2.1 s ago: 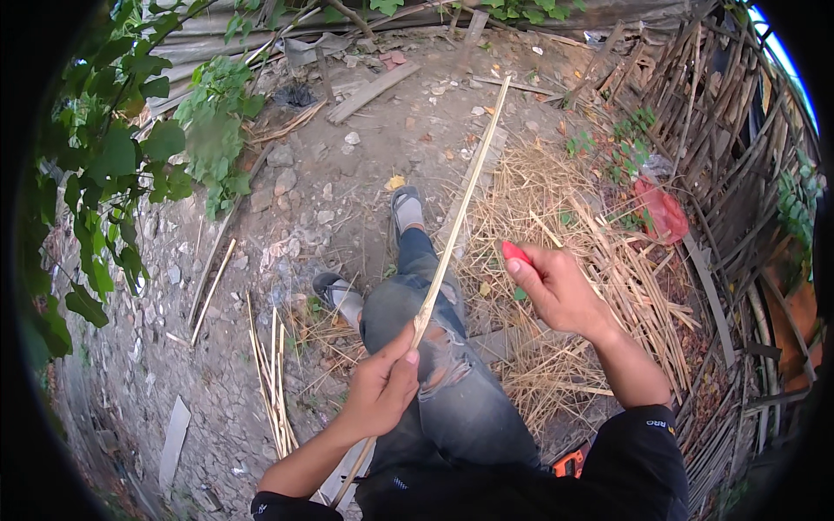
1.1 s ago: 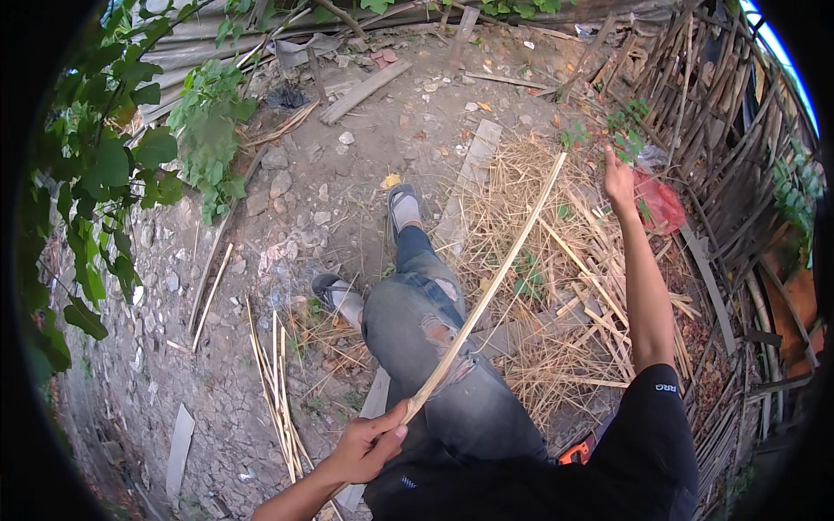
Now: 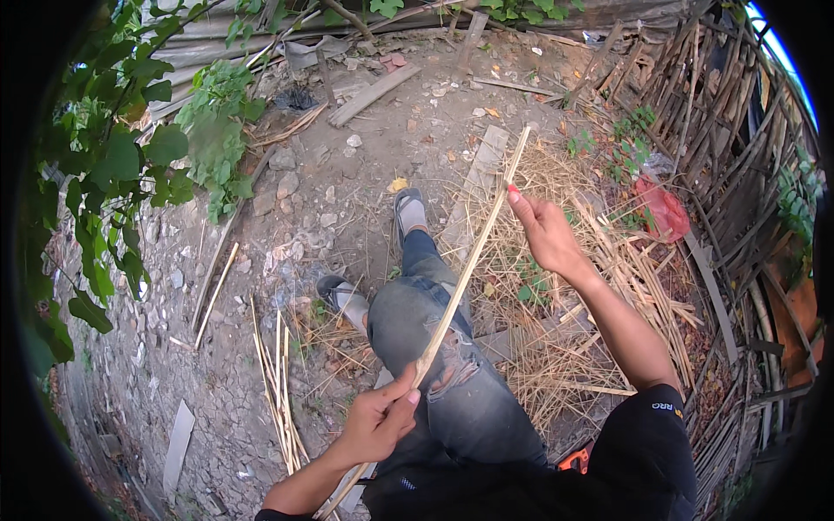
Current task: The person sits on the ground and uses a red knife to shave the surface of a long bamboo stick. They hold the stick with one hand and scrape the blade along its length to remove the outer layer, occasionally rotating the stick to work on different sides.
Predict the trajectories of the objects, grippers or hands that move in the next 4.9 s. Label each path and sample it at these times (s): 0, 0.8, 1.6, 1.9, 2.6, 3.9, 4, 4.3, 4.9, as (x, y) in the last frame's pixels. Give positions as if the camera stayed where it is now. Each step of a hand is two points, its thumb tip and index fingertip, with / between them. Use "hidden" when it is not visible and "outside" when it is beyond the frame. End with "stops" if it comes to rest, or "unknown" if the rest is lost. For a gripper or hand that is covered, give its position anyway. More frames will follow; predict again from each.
long bamboo stick: (446, 322) (417, 302) (408, 293) (431, 286) (442, 317) (446, 312) (447, 322) (412, 314) (434, 283)
red knife: (513, 191) (449, 275) (533, 210) (463, 297) (538, 172) (539, 166) (553, 157) (625, 146) (449, 309)
left hand: (413, 397)/(419, 359) (400, 357)/(415, 326) (385, 363)/(391, 326) (412, 348)/(416, 309) (395, 402)/(401, 373) (398, 386)/(417, 362) (396, 402)/(414, 378) (365, 403)/(381, 375) (410, 347)/(420, 312)
right hand: (510, 199)/(519, 227) (442, 289)/(471, 282) (528, 218)/(538, 236) (454, 313)/(470, 302) (535, 173)/(544, 193) (525, 171)/(535, 197) (550, 154)/(557, 185) (625, 144)/(616, 169) (444, 326)/(466, 317)

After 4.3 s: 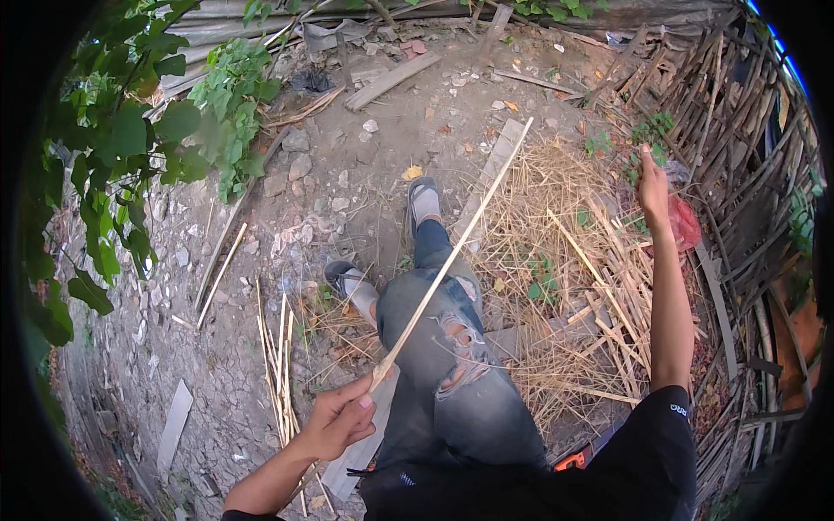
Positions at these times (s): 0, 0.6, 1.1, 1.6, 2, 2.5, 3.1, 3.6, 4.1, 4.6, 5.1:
long bamboo stick: (422, 307) (448, 277) (445, 284) (436, 290) (440, 287) (422, 288) (438, 235) (491, 250) (487, 259) (467, 285) (470, 306)
red knife: (644, 148) (462, 306) (476, 268) (465, 277) (464, 286) (604, 148) (481, 270) (583, 208) (515, 281) (474, 316) (478, 329)
left hand: (370, 398)/(386, 369) (420, 343)/(432, 307) (410, 348)/(433, 323) (408, 349)/(431, 324) (402, 365)/(422, 335) (380, 389)/(393, 355) (458, 298)/(455, 299) (494, 288)/(482, 263) (464, 320)/(463, 280) (442, 350)/(445, 314) (441, 372)/(442, 337)
right hand: (645, 147)/(634, 171) (457, 323)/(479, 314) (471, 277)/(487, 275) (460, 287)/(481, 288) (462, 295)/(484, 295) (597, 147)/(604, 169) (480, 289)/(502, 272) (573, 219)/(582, 233) (504, 296)/(524, 295) (472, 324)/(491, 313) (469, 343)/(490, 336)

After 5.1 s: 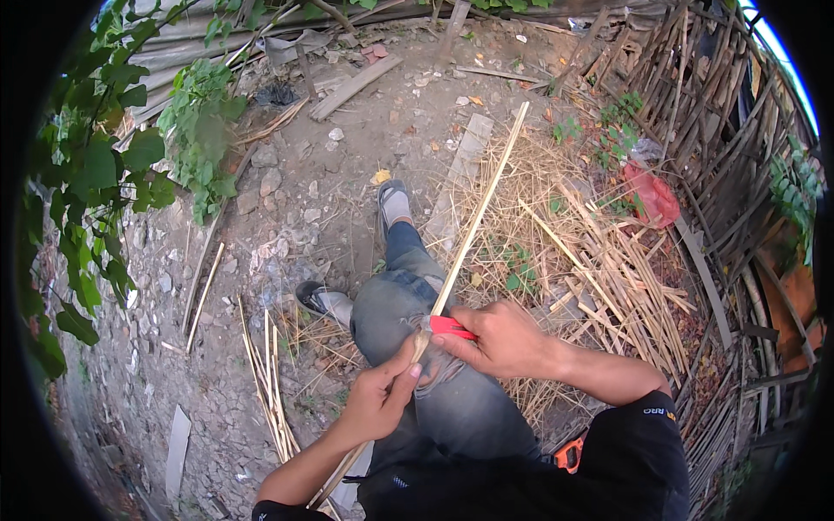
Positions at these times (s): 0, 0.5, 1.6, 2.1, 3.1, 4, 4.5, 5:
long bamboo stick: (439, 305) (442, 307) (436, 309) (432, 312) (432, 300) (459, 323) (435, 304) (427, 308)
red knife: (448, 327) (449, 342) (451, 327) (525, 171) (440, 339) (576, 149) (513, 225) (446, 322)
left hand: (417, 372)/(414, 337) (415, 376)/(415, 341) (403, 379)/(406, 346) (398, 382)/(402, 349) (414, 375)/(409, 334) (392, 432)/(394, 395) (407, 393)/(401, 354) (403, 385)/(400, 344)
right hand: (440, 341)/(463, 333) (442, 358)/(464, 341) (449, 327)/(472, 319) (519, 171)/(529, 192) (435, 354)/(459, 338) (572, 147)/(575, 173) (505, 232)/(520, 248) (439, 341)/(465, 329)

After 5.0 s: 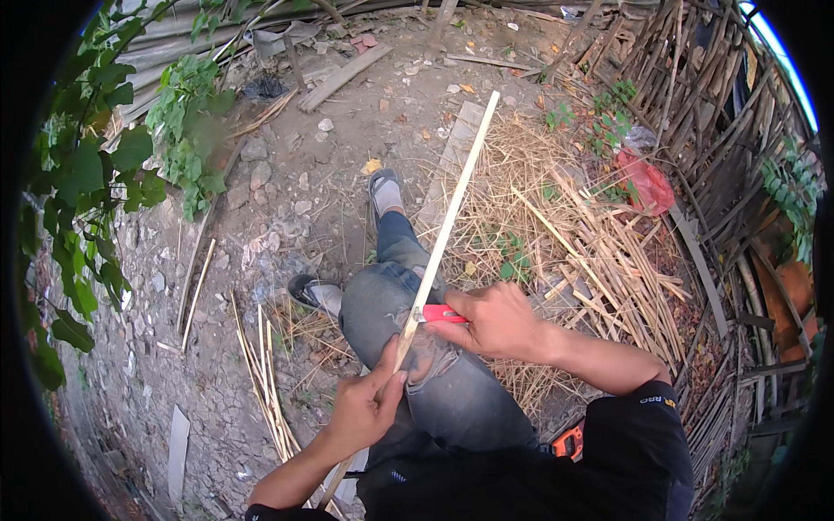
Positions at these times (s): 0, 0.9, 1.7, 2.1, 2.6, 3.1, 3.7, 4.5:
long bamboo stick: (421, 300) (447, 311) (439, 310) (431, 315) (437, 306) (436, 300) (409, 313) (413, 310)
red knife: (440, 314) (546, 190) (507, 226) (516, 186) (557, 166) (454, 335) (427, 335) (507, 217)
left hand: (398, 378)/(394, 337) (398, 414)/(396, 379) (388, 412)/(387, 378) (387, 414)/(383, 381) (382, 420)/(378, 385) (404, 387)/(404, 354) (394, 382)/(392, 351) (389, 397)/(395, 375)
right hand: (434, 333)/(460, 320) (544, 187)/(549, 209) (502, 235)/(513, 239) (518, 183)/(530, 204) (563, 168)/(565, 195) (447, 349)/(470, 343) (423, 350)/(447, 337) (503, 217)/(514, 237)

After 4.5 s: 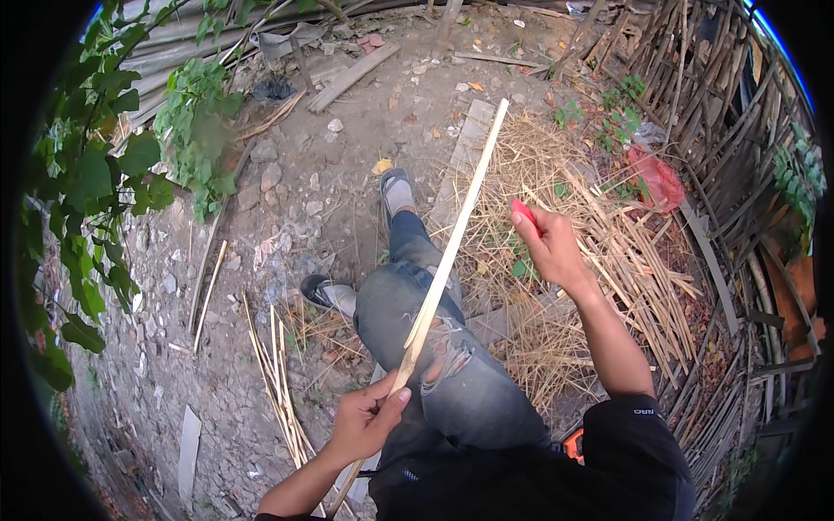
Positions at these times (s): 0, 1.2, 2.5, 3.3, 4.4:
long bamboo stick: (429, 307) (463, 327) (454, 307) (457, 295) (436, 306)
red knife: (524, 214) (632, 158) (548, 178) (571, 172) (470, 288)
left hand: (404, 395)/(410, 373) (392, 436)/(392, 413) (393, 409)/(392, 384) (405, 393)/(408, 367) (410, 381)/(414, 345)
right hand: (520, 214)/(530, 234) (626, 153)/(618, 182) (540, 181)/(548, 201) (569, 180)/(569, 213) (477, 282)/(499, 283)

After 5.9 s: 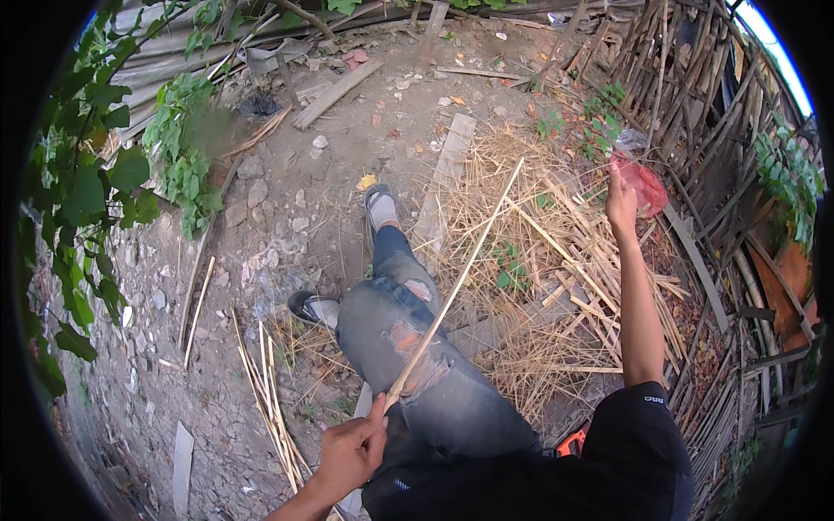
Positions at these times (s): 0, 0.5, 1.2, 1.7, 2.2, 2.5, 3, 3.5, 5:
long bamboo stick: (440, 315) (427, 310) (425, 315) (421, 320) (444, 317) (440, 318) (444, 317) stops
red knife: (614, 162) (470, 301) (443, 336) (456, 294) (592, 195) (505, 278) (494, 284) (517, 214) (558, 231)
left hand: (383, 425)/(382, 395) (402, 381)/(400, 348) (410, 380)/(404, 341) (404, 387)/(401, 347) (392, 411)/(396, 374) (397, 405)/(399, 369) (393, 404)/(397, 369) (390, 409)/(394, 372) (391, 416)/(392, 386)
right hand: (609, 164)/(604, 189) (469, 304)/(492, 302) (438, 350)/(463, 343) (460, 292)/(478, 296) (590, 196)/(592, 222) (500, 282)/(518, 286) (485, 293)/(504, 291) (513, 218)/(527, 234) (553, 223)/(574, 239)

